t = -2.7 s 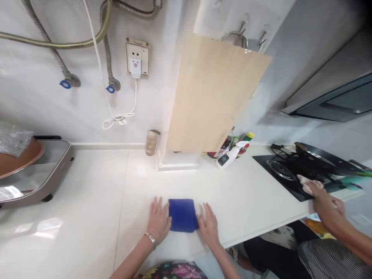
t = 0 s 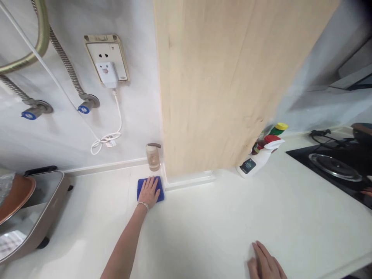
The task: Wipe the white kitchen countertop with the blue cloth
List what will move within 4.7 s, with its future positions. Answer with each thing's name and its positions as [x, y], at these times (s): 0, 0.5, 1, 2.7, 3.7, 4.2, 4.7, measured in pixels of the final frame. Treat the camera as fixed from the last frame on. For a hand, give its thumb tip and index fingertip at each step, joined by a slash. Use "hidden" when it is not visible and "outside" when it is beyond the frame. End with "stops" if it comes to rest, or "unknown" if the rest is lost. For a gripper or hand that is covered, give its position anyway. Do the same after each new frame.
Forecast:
blue cloth: [151, 189] [152, 182] [142, 208] [138, 179] [183, 248] outside outside
left hand: [158, 189]/[157, 179] [159, 183]/[159, 173] [151, 208]/[150, 195] [152, 181]/[146, 172] [204, 278]/[198, 244] outside outside

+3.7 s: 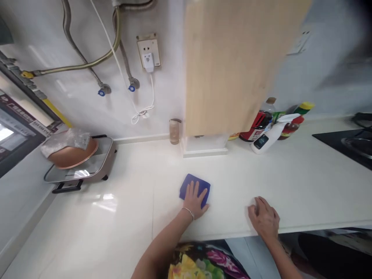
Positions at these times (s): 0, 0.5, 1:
blue cloth: [195, 190] [133, 213] [73, 243]
left hand: [209, 207]/[206, 189] [144, 218]/[142, 204] [90, 230]/[79, 227]

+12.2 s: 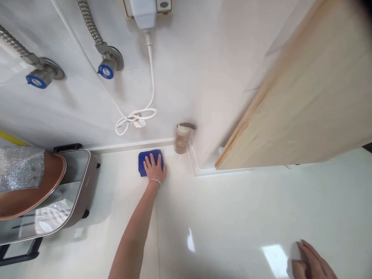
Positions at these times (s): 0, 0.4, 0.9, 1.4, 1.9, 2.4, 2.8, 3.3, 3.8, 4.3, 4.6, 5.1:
blue cloth: [151, 163] [178, 174] [180, 220] [166, 195] [143, 165] [143, 169] [157, 219] [170, 269] outside outside outside outside
left hand: [165, 165]/[159, 155] [193, 182]/[189, 168] [194, 235]/[195, 217] [176, 203]/[179, 190] [155, 168]/[153, 158] [156, 172]/[151, 162] [169, 223]/[169, 208] outside/[185, 261] outside/[182, 265] outside/[172, 270] outside/[151, 263] outside/[162, 276]

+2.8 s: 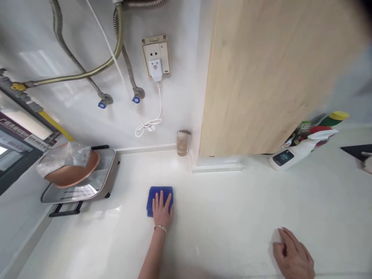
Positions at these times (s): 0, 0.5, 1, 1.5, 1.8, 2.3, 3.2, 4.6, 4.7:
blue cloth: [160, 201] [167, 236] [169, 240] [171, 243] [170, 243] [174, 245] [188, 235] [215, 230] [212, 230]
left hand: [169, 206]/[170, 194] [174, 247]/[180, 232] [174, 246]/[177, 233] [165, 245]/[169, 234] [156, 240]/[153, 232] [163, 243]/[161, 236] [197, 231]/[187, 229] [190, 221]/[186, 220] [193, 225]/[186, 220]
right hand: [278, 247]/[280, 229] [278, 247]/[281, 230] [259, 246]/[258, 229] [193, 238]/[188, 221] [185, 236]/[181, 222] [187, 233]/[184, 230] [197, 234]/[192, 230] [237, 211]/[233, 204] [236, 214]/[233, 207]

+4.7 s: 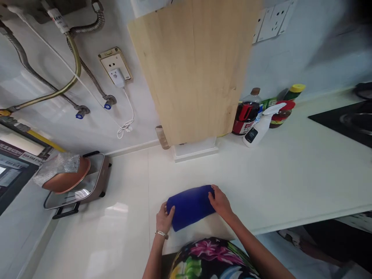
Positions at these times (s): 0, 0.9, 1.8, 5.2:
blue cloth: [191, 207] [195, 201] [186, 198] [308, 200]
left hand: [173, 206]/[170, 203] [143, 197]/[141, 191] [142, 199]/[138, 192] [134, 202]/[127, 198]
right hand: [210, 191]/[209, 186] [211, 191]/[211, 183] [181, 204]/[176, 192] [297, 198]/[301, 188]

